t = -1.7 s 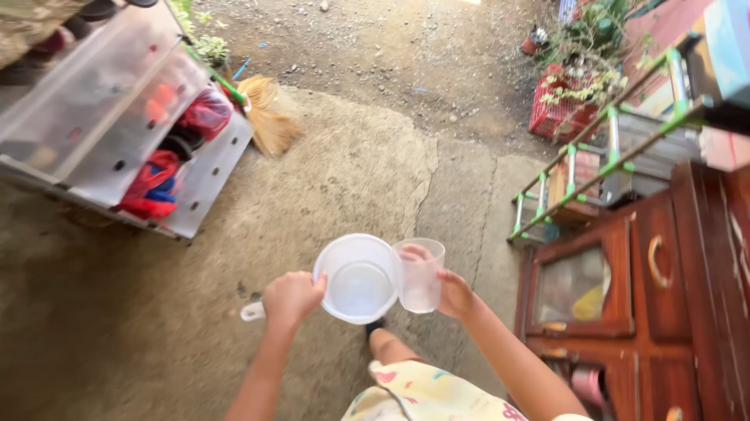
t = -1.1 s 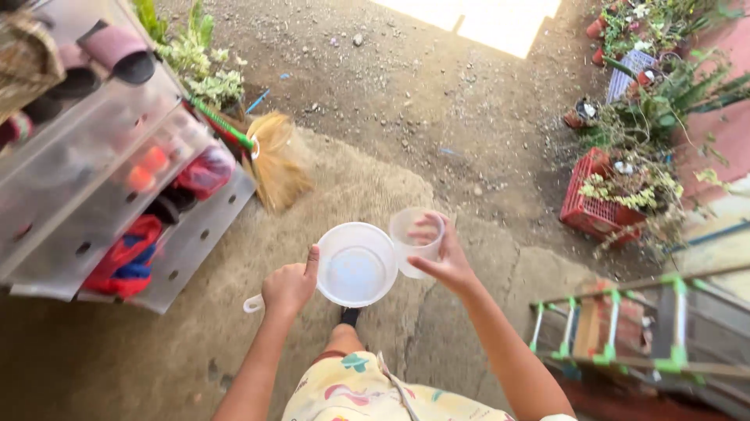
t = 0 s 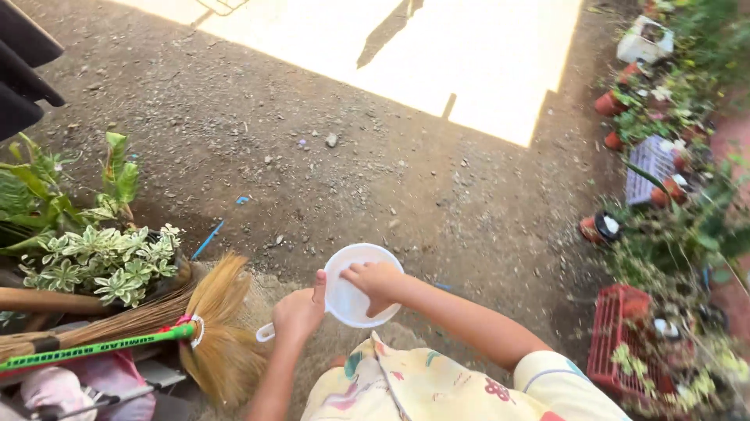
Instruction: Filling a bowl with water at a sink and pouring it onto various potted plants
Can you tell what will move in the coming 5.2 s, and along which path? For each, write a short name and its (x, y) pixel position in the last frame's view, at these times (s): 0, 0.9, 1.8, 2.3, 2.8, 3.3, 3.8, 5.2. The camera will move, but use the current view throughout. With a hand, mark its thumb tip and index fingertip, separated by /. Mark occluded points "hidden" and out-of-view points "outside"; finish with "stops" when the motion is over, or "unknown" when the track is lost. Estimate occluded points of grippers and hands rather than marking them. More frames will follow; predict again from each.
white plastic dipper bowl with handle: (362, 285) (262, 65) outside outside outside outside outside outside
clear plastic cup: (355, 292) (268, 43) outside outside outside outside outside outside
left hand: (320, 271)/(320, 306) (228, 56)/(247, 97) outside/(152, 3) outside outside outside outside outside
right hand: (373, 316)/(343, 276) (274, 60)/(265, 28) outside outside outside outside outside outside

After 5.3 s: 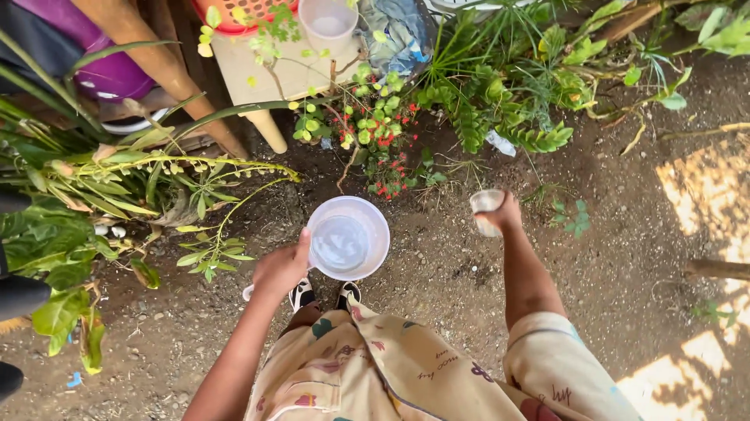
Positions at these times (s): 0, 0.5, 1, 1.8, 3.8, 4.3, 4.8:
white plastic dipper bowl with handle: (347, 237) (333, 241) (334, 252) (375, 248) (392, 188) (406, 178) (460, 162)
clear plastic cup: (489, 212) (486, 146) (458, 228) hidden hidden hidden hidden
left hand: (309, 233)/(310, 269) (294, 238)/(296, 278) (311, 261)/(297, 283) (347, 285)/(325, 267) (384, 220)/(357, 220) (397, 209)/(369, 209) (444, 190)/(418, 182)
right hand: (469, 216)/(501, 189) (470, 149)/(500, 119) (430, 245)/(457, 210) (365, 243)/(348, 235) unknown

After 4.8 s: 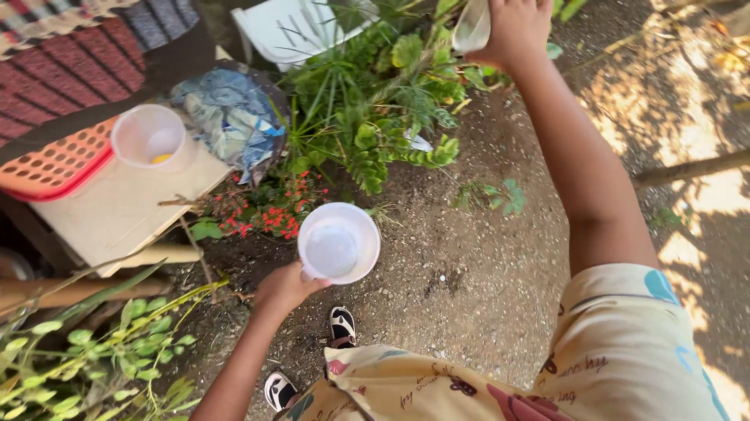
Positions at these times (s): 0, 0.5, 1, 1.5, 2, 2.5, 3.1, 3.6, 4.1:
white plastic dipper bowl with handle: (339, 243) (390, 251) (293, 343) outside outside outside outside outside outside
clear plastic cup: hidden (552, 88) (297, 343) outside outside outside outside outside outside
left hand: (331, 284)/(306, 282) (372, 288)/(345, 278) (280, 392)/(256, 373) outside outside outside outside outside outside

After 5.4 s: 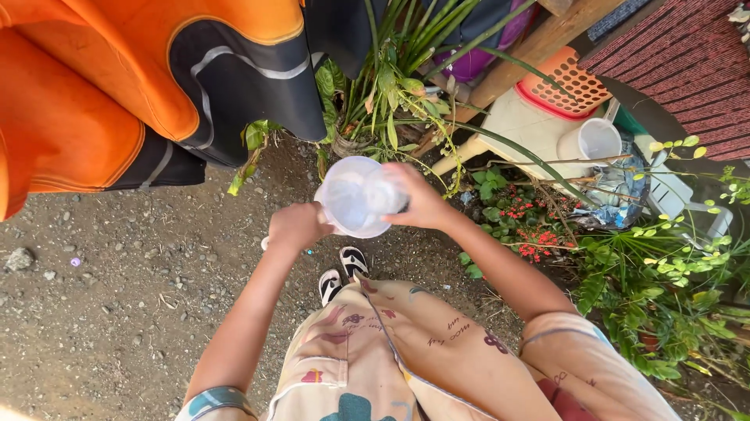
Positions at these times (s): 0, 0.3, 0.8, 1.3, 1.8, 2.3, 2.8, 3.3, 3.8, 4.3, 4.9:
white plastic dipper bowl with handle: (355, 196) (353, 190) (335, 214) (332, 197) (361, 121) (369, 91) (376, 14) (372, 35) (347, 186) (328, 193) (325, 193)
clear plastic cup: (386, 194) (438, 165) (458, 31) (436, 54) (382, 172) (382, 145) (405, 110) (463, 27) (479, 13) (479, 6) outside
left hand: (335, 234)/(319, 218) (336, 220)/(318, 216) (323, 246)/(302, 251) (325, 237)/(303, 232) (335, 173)/(321, 141) (333, 146)/(327, 114) (339, 84)/(322, 35) (345, 101)/(334, 93) (328, 214)/(318, 205) (304, 222)/(299, 219) (301, 221)/(294, 219)
right hand: (383, 221)/(379, 172) (426, 189)/(452, 136) (448, 60)/outside (437, 80)/(440, 18) (370, 197)/(383, 152) (372, 170)/(391, 128) (391, 136)/(414, 88) (445, 31)/outside (456, 14)/outside (455, 17)/outside (437, 22)/outside

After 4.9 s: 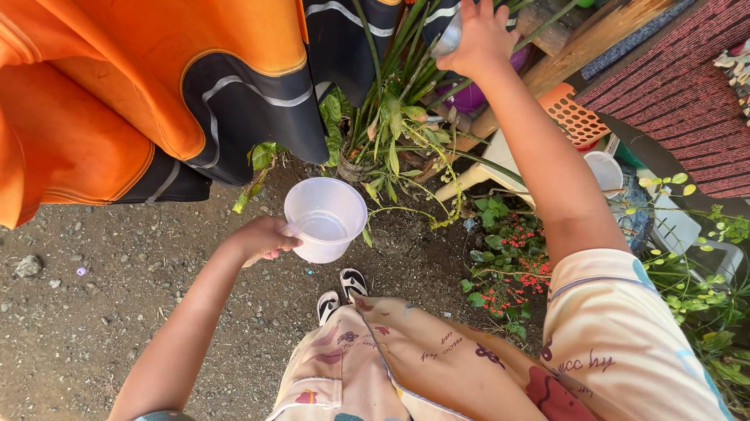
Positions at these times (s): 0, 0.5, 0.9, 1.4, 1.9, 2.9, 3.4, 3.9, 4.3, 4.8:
white plastic dipper bowl with handle: (325, 219) (315, 224) (292, 248) (55, 324) outside outside outside outside outside outside
clear plastic cup: (451, 35) (483, 30) (408, 162) (138, 299) outside outside outside outside outside outside
left hand: (300, 246)/(294, 243) (290, 252)/(284, 251) (271, 282)/(264, 279) (78, 364)/(79, 373) outside outside outside outside outside outside
right hand: (438, 63)/(464, 3) (470, 53)/outside (404, 190)/(395, 146) (165, 313)/(118, 281) outside outside outside outside outside outside

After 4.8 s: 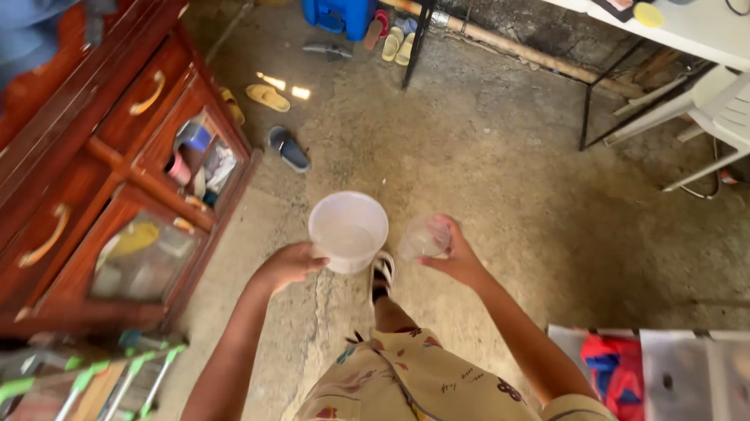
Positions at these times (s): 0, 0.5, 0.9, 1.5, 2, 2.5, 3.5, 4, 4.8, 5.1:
white plastic dipper bowl with handle: (348, 232) (332, 68) outside outside outside outside outside outside outside outside
clear plastic cup: (423, 240) (394, 48) outside outside outside outside outside outside outside outside
left hand: (327, 258)/(320, 246) (317, 96)/(298, 92) (275, 12)/(261, 18) outside outside outside outside outside outside outside
right hand: (418, 260)/(438, 215) (392, 70)/(402, 28) outside outside outside outside outside outside outside outside

